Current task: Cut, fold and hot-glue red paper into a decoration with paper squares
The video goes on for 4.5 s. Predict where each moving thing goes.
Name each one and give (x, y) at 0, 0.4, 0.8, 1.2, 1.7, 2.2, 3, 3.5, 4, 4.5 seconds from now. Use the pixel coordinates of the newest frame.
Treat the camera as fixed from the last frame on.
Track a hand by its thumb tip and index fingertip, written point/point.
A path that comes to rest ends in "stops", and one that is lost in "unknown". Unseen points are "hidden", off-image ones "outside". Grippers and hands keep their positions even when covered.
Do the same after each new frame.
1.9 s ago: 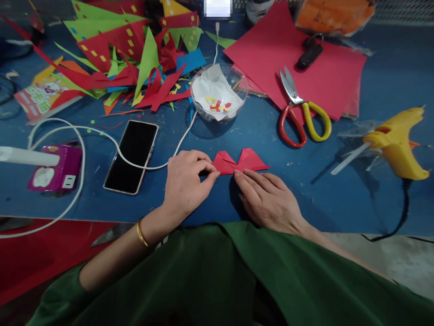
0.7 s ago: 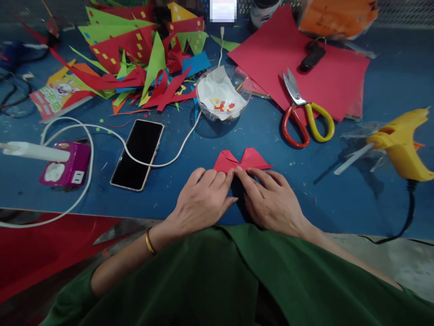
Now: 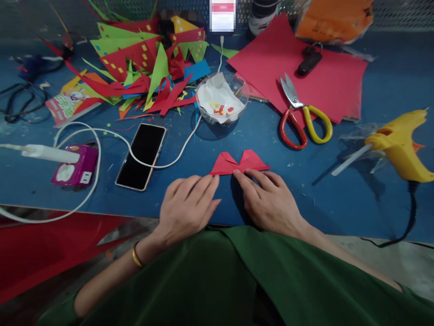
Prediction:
folded red paper decoration: (238, 165) (238, 166) (239, 164) (239, 156) stops
left hand: (219, 198)/(218, 178) (232, 201)/(231, 178) (224, 173)/(228, 170) (232, 174)/(236, 163) (231, 179)/(236, 163) (232, 178)/(235, 163) (216, 159)/(219, 150) (228, 161)/(229, 164) (230, 162)/(230, 164) (231, 159)/(230, 161)
right hand: (246, 192)/(236, 172) (261, 188)/(251, 171) (266, 169)/(256, 163) (259, 167)/(251, 159) (256, 178)/(255, 163) (248, 181)/(241, 163) (259, 163)/(250, 170) (261, 162)/(256, 167) (243, 160)/(241, 166) (242, 159)/(243, 163)

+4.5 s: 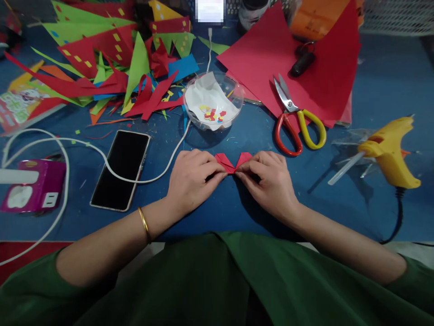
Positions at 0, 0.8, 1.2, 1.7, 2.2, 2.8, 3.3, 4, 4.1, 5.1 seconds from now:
left hand: (226, 170)/(224, 172) (224, 167)/(217, 174) (229, 175)/(233, 172) (238, 195)/(235, 172) (239, 197)/(239, 172) (240, 199)/(239, 172) (239, 198)/(236, 173) (233, 188)/(233, 174) (224, 173)/(225, 170) (207, 168)/(204, 175)
right hand: (238, 170)/(239, 173) (239, 169)/(243, 173) (239, 168)/(243, 172) (250, 166)/(253, 170) (257, 165)/(260, 169) (281, 167)/(274, 160) (241, 195)/(239, 173) (236, 199)/(236, 169) (236, 199)/(235, 170) (228, 200)/(225, 174)

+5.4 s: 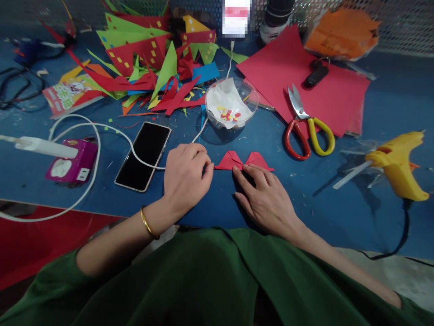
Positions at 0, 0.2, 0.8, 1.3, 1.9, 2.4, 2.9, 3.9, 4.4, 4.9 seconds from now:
folded red paper decoration: (243, 164) (243, 163) (244, 163) (244, 164) (244, 164) (244, 165) (243, 165) (246, 168) (243, 168) (235, 157)
yellow hot glue gun: (395, 161) (395, 161) (395, 161) (395, 161) (395, 161) (395, 161) (395, 161) (396, 155) (393, 160) (341, 167)
left hand: (212, 162)/(212, 167) (230, 182)/(233, 169) (235, 191)/(236, 170) (247, 197)/(243, 169) (243, 194)/(243, 168) (228, 194)/(221, 169) (248, 202)/(243, 175) (231, 169)/(231, 173) (233, 168)/(232, 173) (226, 162)/(228, 166)
right hand: (235, 193)/(233, 169) (237, 191)/(234, 169) (238, 190)/(235, 169) (256, 186)/(256, 168) (248, 192)/(249, 171) (262, 189)/(267, 170) (265, 190)/(265, 170) (374, 170)/(398, 161) (368, 162)/(394, 162) (307, 179)/(295, 176)

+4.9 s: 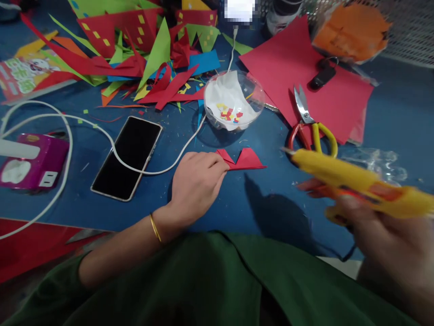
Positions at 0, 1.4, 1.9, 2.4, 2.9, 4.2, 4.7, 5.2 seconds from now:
yellow hot glue gun: (359, 186) (283, 187) (280, 187) (282, 188) (285, 188) (338, 191) (404, 168) (402, 171)
right hand: (318, 195)/(303, 189) (271, 197)/(274, 200) (267, 196)/(276, 200) (268, 195)/(278, 201) (271, 194)/(280, 202) (320, 199)/(306, 190) (390, 180)/(398, 170) (379, 195)/(417, 164)

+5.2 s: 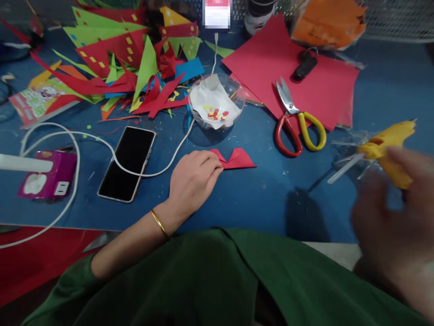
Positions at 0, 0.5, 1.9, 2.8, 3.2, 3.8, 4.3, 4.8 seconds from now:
left hand: (221, 167)/(220, 170) (221, 165)/(221, 167) (232, 191)/(228, 169) (232, 194)/(229, 168) (232, 193)/(230, 167) (229, 193)/(228, 171) (227, 190)/(225, 171) (227, 189)/(225, 171)
right hand: (359, 174)/(388, 140) (243, 188)/(231, 172) (242, 188)/(231, 171) (251, 161)/(253, 164) (256, 160)/(255, 160) (236, 184)/(228, 169) (236, 184)/(228, 168) (233, 185)/(223, 167)

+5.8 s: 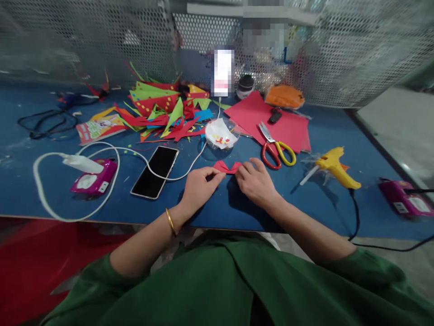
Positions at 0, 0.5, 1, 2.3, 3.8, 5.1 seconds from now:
folded red paper decoration: (229, 169) (233, 137) (238, 136) (237, 137) (226, 139) (221, 136)
yellow hot glue gun: (334, 165) (334, 165) (334, 165) (334, 165) (332, 162) (277, 157)
left hand: (224, 175)/(225, 180) (236, 136)/(233, 144) (239, 136)/(237, 142) (241, 136)/(236, 144) (240, 142)/(239, 144) (238, 135)/(234, 134)
right hand: (239, 173)/(236, 178) (253, 147)/(249, 142) (251, 148)/(253, 142) (254, 148)/(256, 148) (334, 174)/(335, 170) (265, 161)/(259, 163)

